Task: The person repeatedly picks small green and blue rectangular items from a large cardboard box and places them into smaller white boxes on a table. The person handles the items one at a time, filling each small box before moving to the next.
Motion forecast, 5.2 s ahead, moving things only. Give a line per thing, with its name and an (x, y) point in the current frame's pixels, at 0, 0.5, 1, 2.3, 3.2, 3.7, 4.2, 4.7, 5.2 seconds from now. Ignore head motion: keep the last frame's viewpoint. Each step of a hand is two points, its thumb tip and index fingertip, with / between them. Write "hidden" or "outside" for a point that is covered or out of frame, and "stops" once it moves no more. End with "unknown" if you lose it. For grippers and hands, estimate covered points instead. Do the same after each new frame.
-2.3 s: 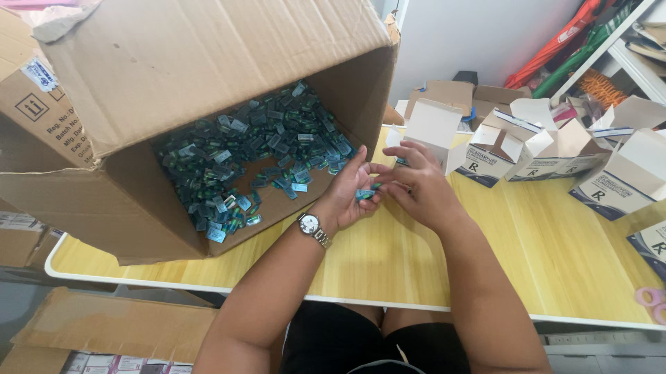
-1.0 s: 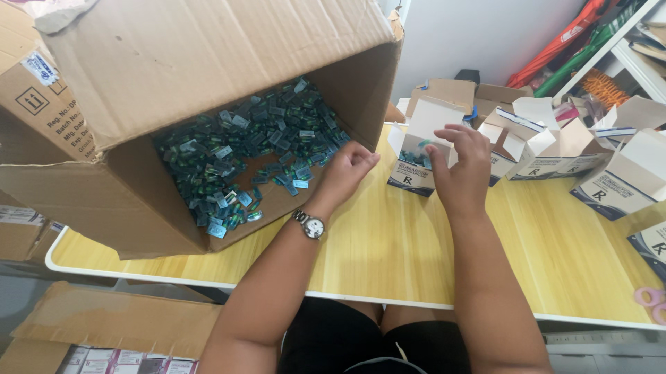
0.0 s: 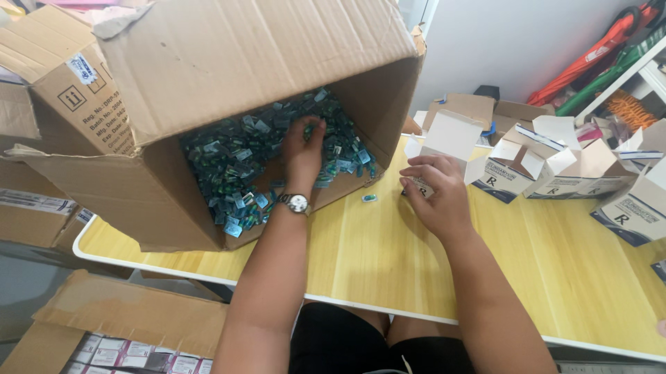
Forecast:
handful of blue-green capsule packs: (308, 132) (384, 187) (389, 189) (388, 193) (384, 191) (385, 194) stops
left hand: (324, 122)/(319, 118) (389, 161)/(405, 171) (390, 163)/(405, 173) (393, 167)/(405, 180) (391, 166)/(402, 178) (392, 169)/(400, 183) stops
right hand: (405, 180)/(406, 174) (406, 178)/(413, 157) (416, 177)/(420, 168) (433, 165)/(444, 156) (444, 165)/(448, 149) (412, 186)/(412, 178) (413, 186)/(419, 170) (404, 195)/(403, 181) (411, 189)/(409, 181)

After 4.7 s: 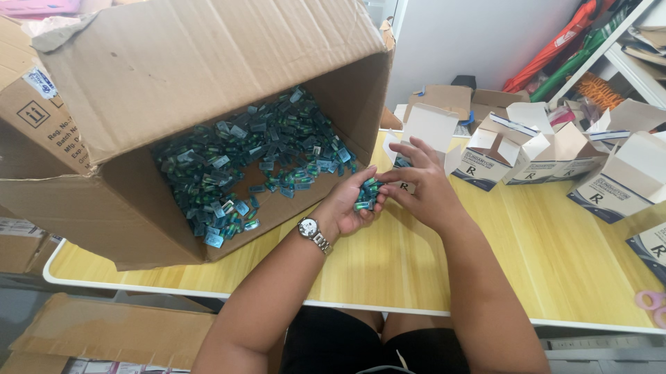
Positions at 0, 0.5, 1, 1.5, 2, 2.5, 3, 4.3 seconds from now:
left hand: (375, 165)/(381, 186) (375, 166)/(382, 185) (374, 168)/(395, 181) (375, 168)/(402, 180) (373, 164)/(394, 187) (370, 158)/(388, 185) (366, 157)/(402, 178) (370, 160)/(400, 185)
right hand: (385, 192)/(383, 178) (391, 185)/(389, 177) (394, 184)/(395, 174) (426, 155)/(431, 153) (395, 181)/(396, 173) (392, 191)/(380, 177) (423, 155)/(424, 152) (378, 194)/(383, 179)

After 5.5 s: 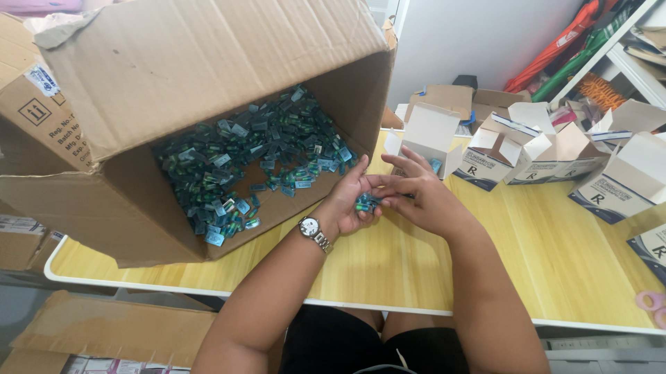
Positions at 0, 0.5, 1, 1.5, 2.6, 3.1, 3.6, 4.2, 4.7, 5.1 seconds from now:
left hand: (363, 155)/(399, 181) (362, 154)/(399, 180) (363, 156)/(392, 179) (358, 154)/(393, 177) (351, 151)/(384, 172) (348, 151)/(384, 172) (347, 151)/(378, 174) (349, 152)/(388, 169) (338, 175)/(322, 143) (303, 144)/(304, 139)
right hand: (386, 206)/(375, 192) (433, 148)/(430, 141) (384, 190)/(386, 187) (413, 161)/(418, 151) (379, 197)/(385, 184) (426, 155)/(434, 153) (362, 206)/(362, 183) (365, 204)/(370, 186) (419, 158)/(430, 142) (390, 176)/(391, 169)

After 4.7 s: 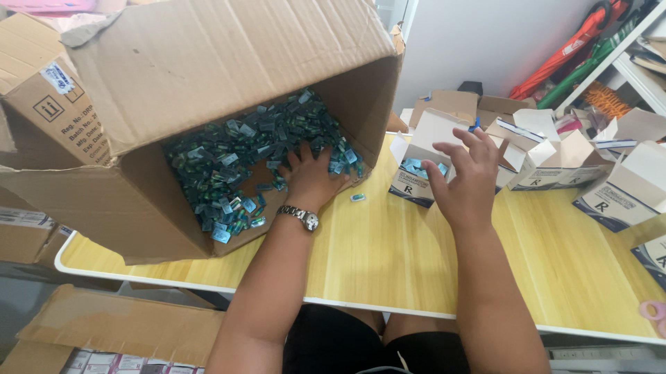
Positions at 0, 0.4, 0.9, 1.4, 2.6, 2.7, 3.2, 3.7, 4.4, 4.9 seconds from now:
left hand: (345, 179)/(330, 147) (310, 148)/(311, 143) (386, 166)/(389, 169) (387, 174)/(395, 174) (374, 164)/(381, 167) (372, 163)/(378, 167) (366, 163)/(372, 166) (362, 158)/(380, 171) (368, 199)/(362, 190) (382, 186)/(382, 184)
right hand: (425, 163)/(437, 148) (397, 180)/(398, 173) (385, 177)/(389, 168) (432, 160)/(435, 155) (413, 169)/(416, 165) (425, 163)/(433, 159) (388, 185)/(394, 180) (396, 190)/(400, 173) (431, 160)/(440, 147) (379, 194)/(373, 184)

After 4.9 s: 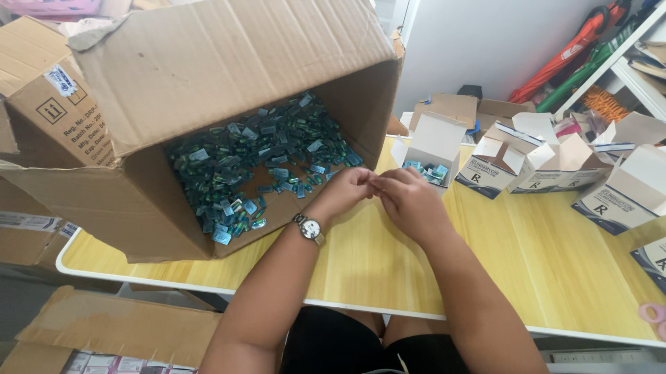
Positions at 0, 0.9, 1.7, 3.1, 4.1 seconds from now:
small white Rx carton: (428, 171) (428, 171) (428, 171) (400, 177) (407, 172)
left hand: (382, 186)/(382, 184) (313, 144)/(307, 139) (383, 184)/(383, 184) (372, 163)/(379, 169) (376, 168)/(390, 169)
right hand: (379, 193)/(373, 184) (402, 169)/(402, 167) (382, 181)/(382, 175) (401, 170)/(403, 167) (405, 177)/(409, 165)

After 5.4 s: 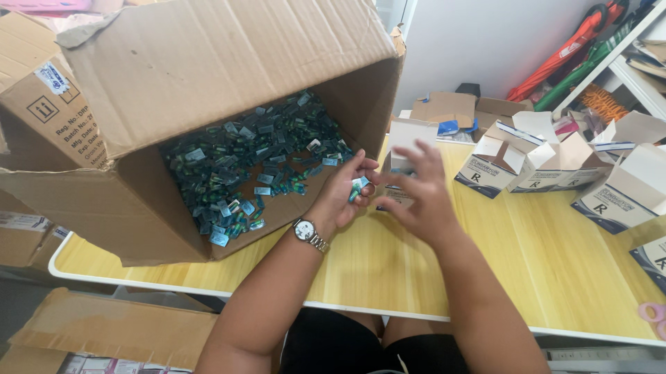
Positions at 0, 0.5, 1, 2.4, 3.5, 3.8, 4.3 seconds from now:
left hand: (360, 152)/(372, 166) (366, 160)/(379, 170) (366, 161)/(384, 168) (365, 158)/(386, 168) (367, 149)/(370, 132) (328, 202)/(320, 199) (356, 234)/(370, 222)
right hand: (378, 201)/(383, 177) (370, 202)/(374, 195) (374, 195)/(375, 183) (377, 204)/(381, 176) (406, 176)/(413, 166) (433, 161)/(442, 150) (466, 155)/(469, 154)

